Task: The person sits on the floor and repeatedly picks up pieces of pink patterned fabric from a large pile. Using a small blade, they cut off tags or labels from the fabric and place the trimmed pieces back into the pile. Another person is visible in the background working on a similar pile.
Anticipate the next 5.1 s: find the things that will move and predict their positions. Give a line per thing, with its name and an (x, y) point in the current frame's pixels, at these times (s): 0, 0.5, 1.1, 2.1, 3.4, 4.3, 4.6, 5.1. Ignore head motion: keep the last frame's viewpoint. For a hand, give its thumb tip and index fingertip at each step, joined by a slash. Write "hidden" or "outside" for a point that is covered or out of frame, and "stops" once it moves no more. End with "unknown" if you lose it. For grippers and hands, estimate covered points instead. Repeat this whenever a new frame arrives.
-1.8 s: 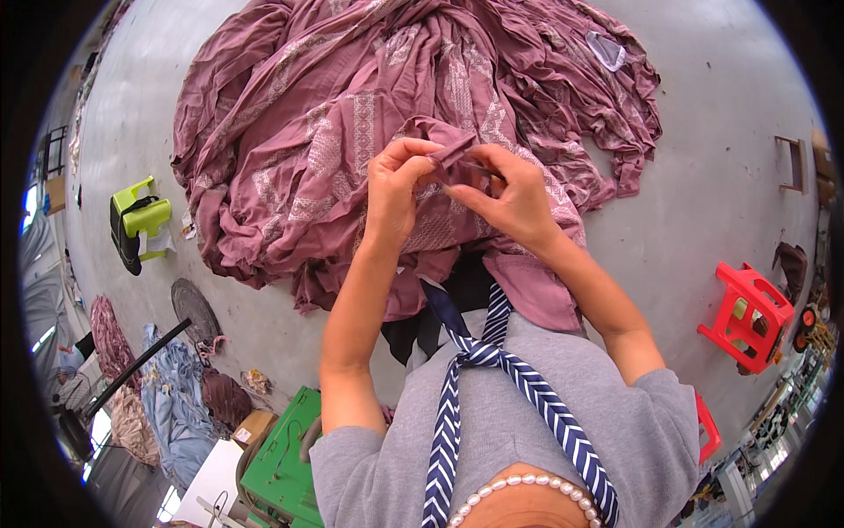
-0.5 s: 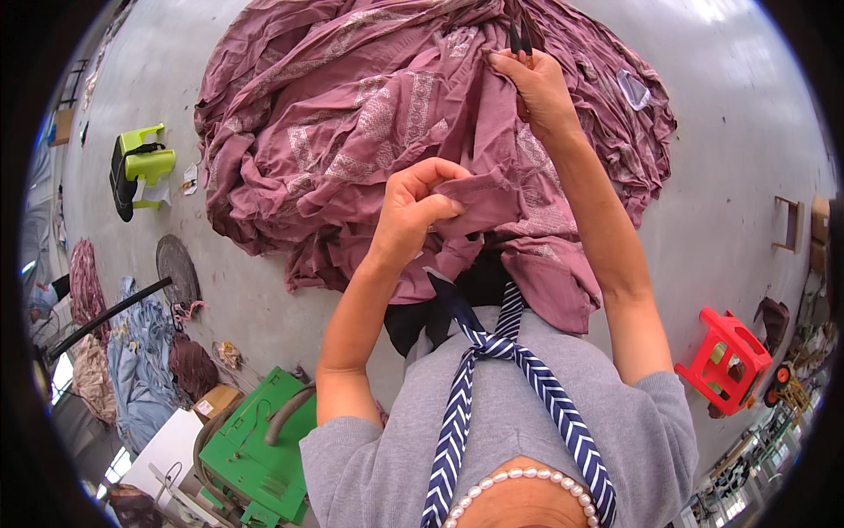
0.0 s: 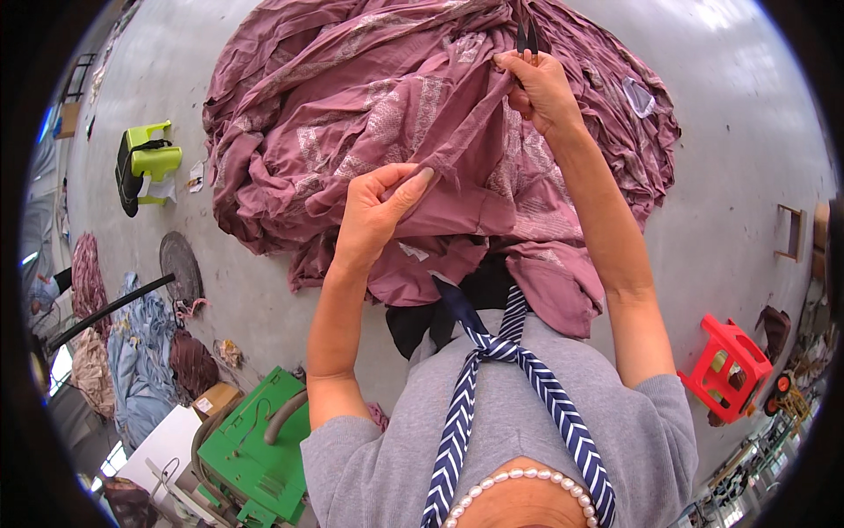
black thread snips: (526, 41) (479, 138) (478, 145) (470, 184) (485, 142) (446, 163) hidden hidden
pink patterned garment: (448, 165) (432, 167) (435, 166) (430, 171) hidden (425, 145) (424, 164) (434, 170)
left hand: (426, 180)/(431, 166) (380, 160)/(401, 140) (386, 167)/(408, 145) (395, 179)/(369, 183) unknown
right hand: (496, 55)/(500, 61) (481, 153)/(488, 127) (463, 156)/(475, 136) (479, 163)/(478, 155) (482, 153)/(492, 125) (451, 172)/(466, 153) (547, 94)/(551, 85) (538, 148)/(541, 140)

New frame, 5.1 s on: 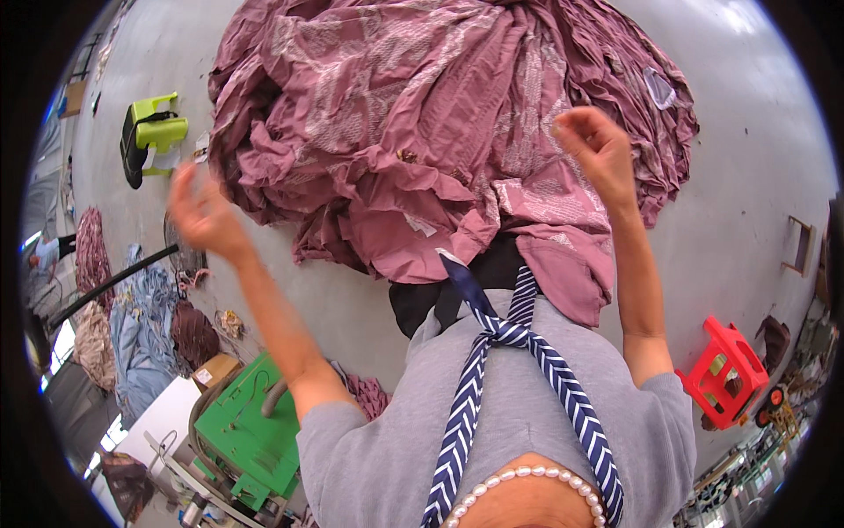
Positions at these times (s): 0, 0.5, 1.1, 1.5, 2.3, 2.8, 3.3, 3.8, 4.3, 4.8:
black thread snips: hidden hidden hidden (455, 237) (542, 84) (540, 85) (513, 148) (504, 152) (496, 156) (474, 154)
pink patterned garment: (442, 145) (420, 150) (429, 146) (426, 149) (451, 119) (454, 114) (458, 106) (453, 105) (436, 106) (426, 100)
left hand: (206, 174)/(191, 169) (357, 192)/(356, 152) (380, 212)/(390, 200) (360, 180)/(372, 183) (454, 133)/(462, 134) (450, 137)/(464, 143) (448, 132)/(465, 140) (463, 135)/(474, 147) (447, 116)/(463, 135) (446, 99)/(462, 123)
right hand: (554, 128)/(556, 120) (472, 134)/(476, 140) (479, 95)/(488, 91) (462, 227)/(460, 215) (516, 98)/(515, 109) (528, 99)/(545, 76) (517, 165)/(531, 141) (505, 166)/(521, 141) (504, 177)/(517, 147) (478, 172)/(501, 151)

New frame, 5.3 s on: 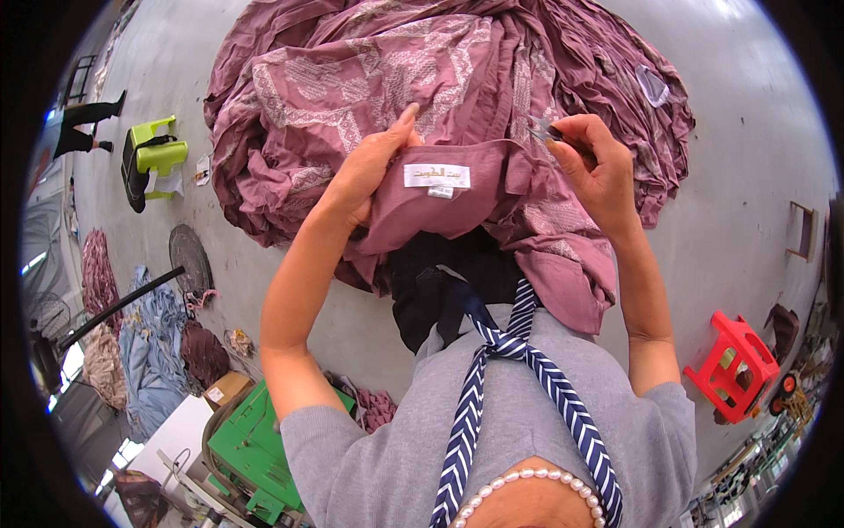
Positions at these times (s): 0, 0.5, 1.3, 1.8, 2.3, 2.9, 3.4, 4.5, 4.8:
black thread snips: (553, 133) (473, 218) hidden hidden hidden hidden hidden hidden (462, 144)
pink patterned garment: (442, 132) (445, 132) (405, 116) (373, 110) (382, 101) (385, 98) (392, 97) (383, 92) (373, 92)
left hand: (401, 107)/(414, 151) (401, 119)/(413, 137) (361, 133)/(359, 151) (474, 174)/(468, 106) (442, 164)/(456, 131) (432, 157)/(441, 134) (440, 159)/(448, 132) (429, 138)/(431, 114) (431, 128)/(432, 101)
right hand: (546, 143)/(561, 128) (486, 206)/(466, 174) (510, 161)/(515, 150) (495, 122)/(500, 117) (480, 126)/(488, 118) (474, 128)/(487, 121) (473, 124)/(484, 118) (492, 125)/(501, 96) (464, 159)/(479, 132)

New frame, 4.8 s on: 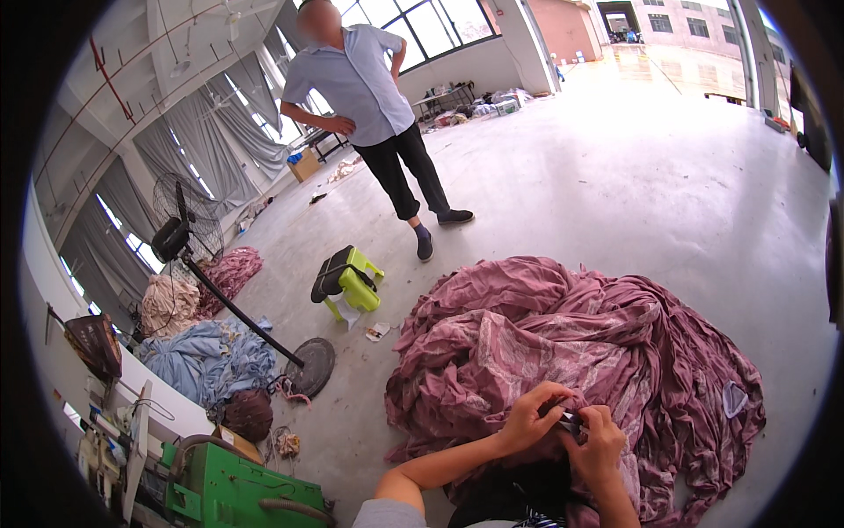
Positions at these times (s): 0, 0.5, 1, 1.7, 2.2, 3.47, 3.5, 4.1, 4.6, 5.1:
black thread snips: (571, 422) (598, 432) (566, 429) (608, 418) (592, 424) (592, 417) (592, 416) (596, 418) (575, 425) (569, 426)
pink patterned garment: (543, 376) (544, 382) (536, 380) (559, 392) stops
left hand: (560, 408)/(568, 394) (557, 415)/(569, 406) (546, 408)/(557, 406) (549, 399)/(561, 398) (568, 402)/(576, 410) stops
right hand: (568, 431)/(583, 418) (588, 428)/(593, 429) (571, 432)/(576, 426) (586, 422)/(589, 419) (580, 419)/(585, 410) (588, 426)/(604, 412) (587, 426)/(603, 412) (598, 419)/(607, 411) (575, 436)/(589, 420) (568, 436)/(585, 426)

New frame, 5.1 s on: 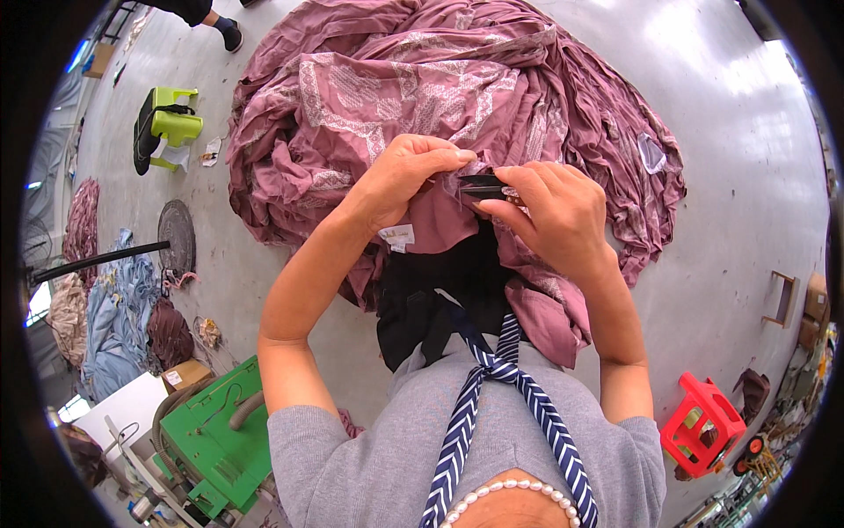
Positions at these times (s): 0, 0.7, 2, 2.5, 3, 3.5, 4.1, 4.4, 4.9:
black thread snips: (485, 187) (605, 112) hidden (506, 183) (519, 166) (500, 146) (501, 172) (528, 155) (504, 185)
pink patterned garment: (442, 127) (439, 126) (441, 149) (440, 139) (442, 137) (446, 139) (444, 130) stops
left hand: (461, 156)/(476, 161) (473, 118)/(488, 160) (427, 177)/(429, 161) (432, 181)/(438, 170) (473, 204)/(480, 169) (463, 216)/(472, 193) (455, 185)/(458, 160) (455, 192)/(459, 171) (447, 176)/(448, 158)
right hand: (487, 204)/(511, 185) (549, 120)/(562, 103) (518, 177)/(547, 162) (501, 192)/(506, 174) (514, 189)/(494, 190) (487, 170)/(478, 174) (499, 180)/(499, 148) (495, 178)/(502, 180) (506, 195)/(516, 185)

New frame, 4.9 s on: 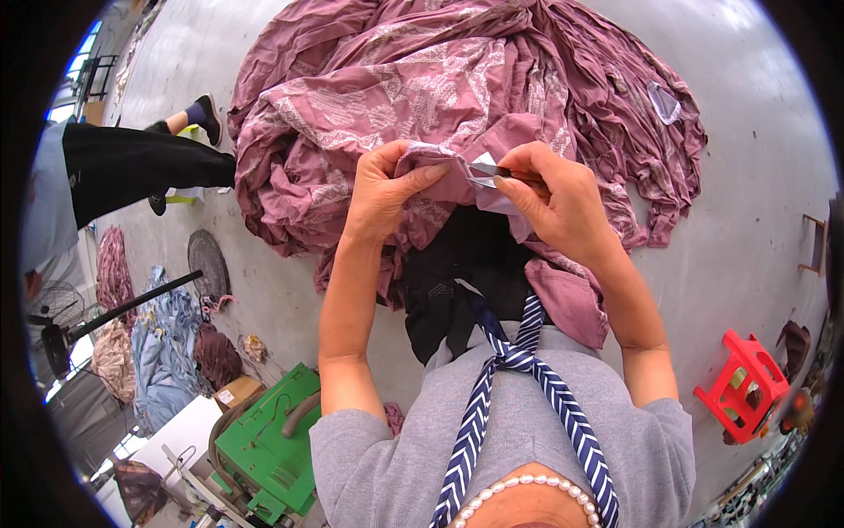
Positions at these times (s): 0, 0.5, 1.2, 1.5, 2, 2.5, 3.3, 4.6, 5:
black thread snips: (498, 173) (476, 165) (471, 158) (466, 160) (668, 133) (659, 162) (638, 214) (591, 165) (604, 177)
pink patterned garment: (422, 125) (422, 125) (420, 127) (418, 127) (430, 179) (444, 195) (429, 183) (441, 159) (447, 159)
left hand: (439, 172)/(437, 153) (454, 179)/(454, 160) (459, 183)/(460, 162) (463, 185)/(463, 166) (239, 187)/(238, 180) (282, 168)/(270, 166) (395, 231)/(390, 233) (549, 160)/(545, 148) (556, 172)/(561, 148)
right hand: (501, 183)/(513, 170) (478, 178)/(494, 159) (483, 172)/(495, 150) (483, 165)/(492, 149) (672, 139)/(660, 134) (605, 227)/(614, 213) (639, 205)/(638, 186) (576, 160)/(578, 157) (582, 176)/(585, 169)

